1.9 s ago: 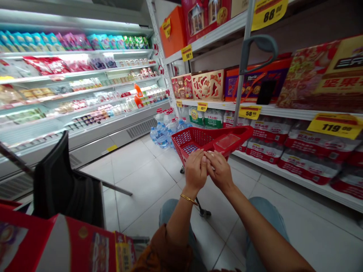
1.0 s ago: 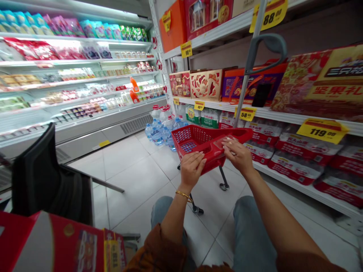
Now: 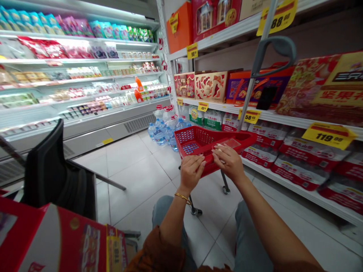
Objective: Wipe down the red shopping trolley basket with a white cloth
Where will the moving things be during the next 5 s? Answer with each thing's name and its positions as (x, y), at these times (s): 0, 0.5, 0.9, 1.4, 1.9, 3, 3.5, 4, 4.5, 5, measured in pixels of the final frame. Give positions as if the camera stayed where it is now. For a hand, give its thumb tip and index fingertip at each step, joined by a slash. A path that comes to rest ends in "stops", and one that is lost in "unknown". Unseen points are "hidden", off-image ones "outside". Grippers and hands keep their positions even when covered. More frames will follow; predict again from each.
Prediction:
small white cloth: (217, 148) (228, 144) (204, 152) (210, 149) (222, 144) hidden hidden hidden hidden hidden
left hand: (204, 162)/(206, 158) (202, 162)/(205, 158) (200, 162)/(204, 159) (195, 162)/(198, 160) (197, 162)/(199, 159) (197, 162)/(200, 159) (205, 159)/(206, 152) (209, 160)/(209, 152) (208, 159)/(209, 152) (203, 160)/(205, 152)
right hand: (214, 155)/(211, 152) (225, 148)/(222, 145) (204, 158)/(200, 154) (208, 157)/(204, 153) (220, 149)/(217, 146) (214, 144)/(210, 144) (214, 142)/(211, 143) (207, 149)/(202, 148) (216, 142)/(212, 144) (216, 144)/(212, 146)

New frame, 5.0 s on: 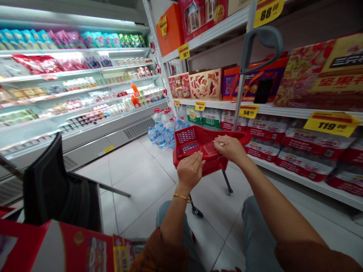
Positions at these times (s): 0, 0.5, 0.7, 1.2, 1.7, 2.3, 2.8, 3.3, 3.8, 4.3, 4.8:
left hand: (203, 161)/(205, 153) (204, 161)/(206, 154) (202, 162)/(203, 156) (201, 163)/(203, 155) (202, 162)/(203, 155) (201, 163)/(203, 155) (201, 162)/(203, 155) (199, 162)/(202, 155) (197, 162)/(200, 156) stops
right hand: (215, 143)/(211, 145) (210, 143)/(206, 137) (199, 152)/(197, 150) (206, 148)/(204, 147) (220, 142)/(217, 141) (206, 157)/(203, 153) (222, 151)/(219, 147) (206, 158)/(202, 153) (204, 157)/(200, 153) (216, 152)/(213, 148) (194, 153)/(193, 151)

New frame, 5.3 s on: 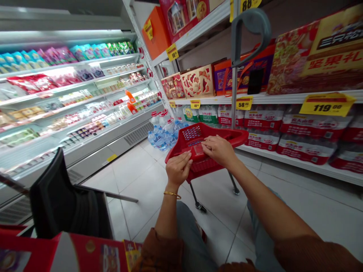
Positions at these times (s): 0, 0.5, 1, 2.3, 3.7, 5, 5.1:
red shopping trolley: (201, 145) (202, 145) (205, 141) (206, 145) (195, 148) stops
left hand: (190, 160)/(193, 154) (188, 159)/(190, 150) (209, 158)/(203, 143) (208, 158)/(209, 149) (201, 158)/(202, 151) stops
right hand: (203, 145)/(201, 145) (205, 144)/(203, 143) (205, 149)/(202, 142) (218, 148)/(215, 143) (201, 150)/(200, 146) (228, 145)/(226, 141) (225, 145)/(223, 141)

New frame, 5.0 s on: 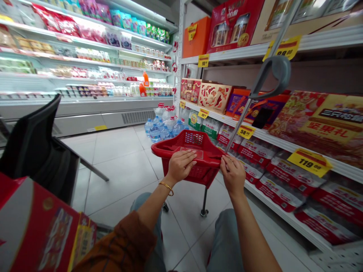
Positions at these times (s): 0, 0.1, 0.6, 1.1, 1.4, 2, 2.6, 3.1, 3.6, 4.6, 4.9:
red shopping trolley: (194, 152) (195, 152) (193, 152) (194, 151) (193, 153) (189, 152) (189, 148) (188, 147) (192, 148) stops
left hand: (195, 161)/(199, 156) (196, 162)/(200, 156) (195, 161)/(198, 155) (195, 159)/(198, 154) (194, 158)/(197, 153) (211, 165)/(214, 156) (209, 165)/(212, 159) (207, 166)/(212, 160) (208, 166)/(211, 159) (202, 163)/(205, 158) (200, 163)/(203, 160)
right hand: (222, 160)/(222, 156) (220, 159)/(220, 154) (206, 163)/(204, 157) (224, 159)/(221, 156) (222, 158)/(219, 155) (217, 160)/(214, 158) (214, 162)/(213, 159) (210, 163)/(208, 157) (217, 162)/(214, 158) (221, 152)/(218, 150) (203, 159)/(199, 157)

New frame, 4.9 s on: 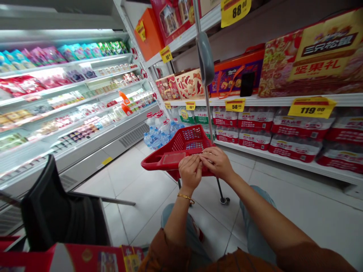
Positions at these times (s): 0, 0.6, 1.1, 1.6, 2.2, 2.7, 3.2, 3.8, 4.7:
red shopping trolley: (186, 151) (187, 151) (187, 150) (192, 149) (196, 149) (197, 148) (196, 147) (191, 149) (190, 153)
small white cloth: hidden (217, 148) (217, 147) (203, 160) (213, 157) (216, 154) (215, 159) (218, 157) (214, 158)
left hand: (201, 162)/(203, 157) (201, 161)/(203, 156) (201, 162)/(202, 157) (198, 163)/(201, 161) (197, 162)/(200, 159) (199, 159)/(201, 157) (218, 165)/(212, 148) (217, 162)/(216, 155) (216, 162)/(215, 161)
right hand: (201, 158)/(198, 156) (212, 148)/(209, 149) (215, 146)/(212, 147) (203, 166)/(198, 161) (211, 162)/(208, 155) (215, 156)/(210, 153) (220, 156)/(210, 148) (217, 145)/(225, 152) (209, 159)/(205, 157)

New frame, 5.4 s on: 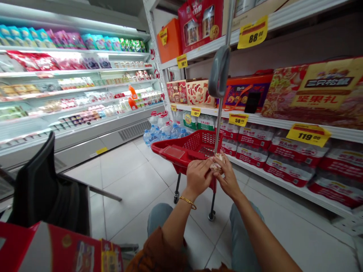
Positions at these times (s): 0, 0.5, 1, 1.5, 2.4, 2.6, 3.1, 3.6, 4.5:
red shopping trolley: (192, 152) (195, 149) (198, 149) (199, 153) (199, 156) (200, 156) (201, 158) (202, 156) (207, 155)
small white cloth: (217, 164) (211, 161) (213, 161) (208, 166) (202, 173) (202, 171) (215, 141) (201, 141) (206, 156)
left hand: (213, 170)/(214, 160) (209, 170)/(211, 159) (209, 170)/(213, 163) (202, 173)/(205, 169) (190, 174)/(193, 171) (194, 169)/(195, 156) (191, 154)/(197, 137) (186, 155)/(196, 137) (187, 153)/(196, 137)
right hand: (213, 173)/(213, 158) (212, 166)/(208, 159) (215, 166)/(212, 160) (208, 172)/(205, 164) (202, 179)/(199, 170) (203, 177)/(201, 169) (213, 146)/(215, 133) (201, 146)/(202, 132) (203, 160)/(208, 148)

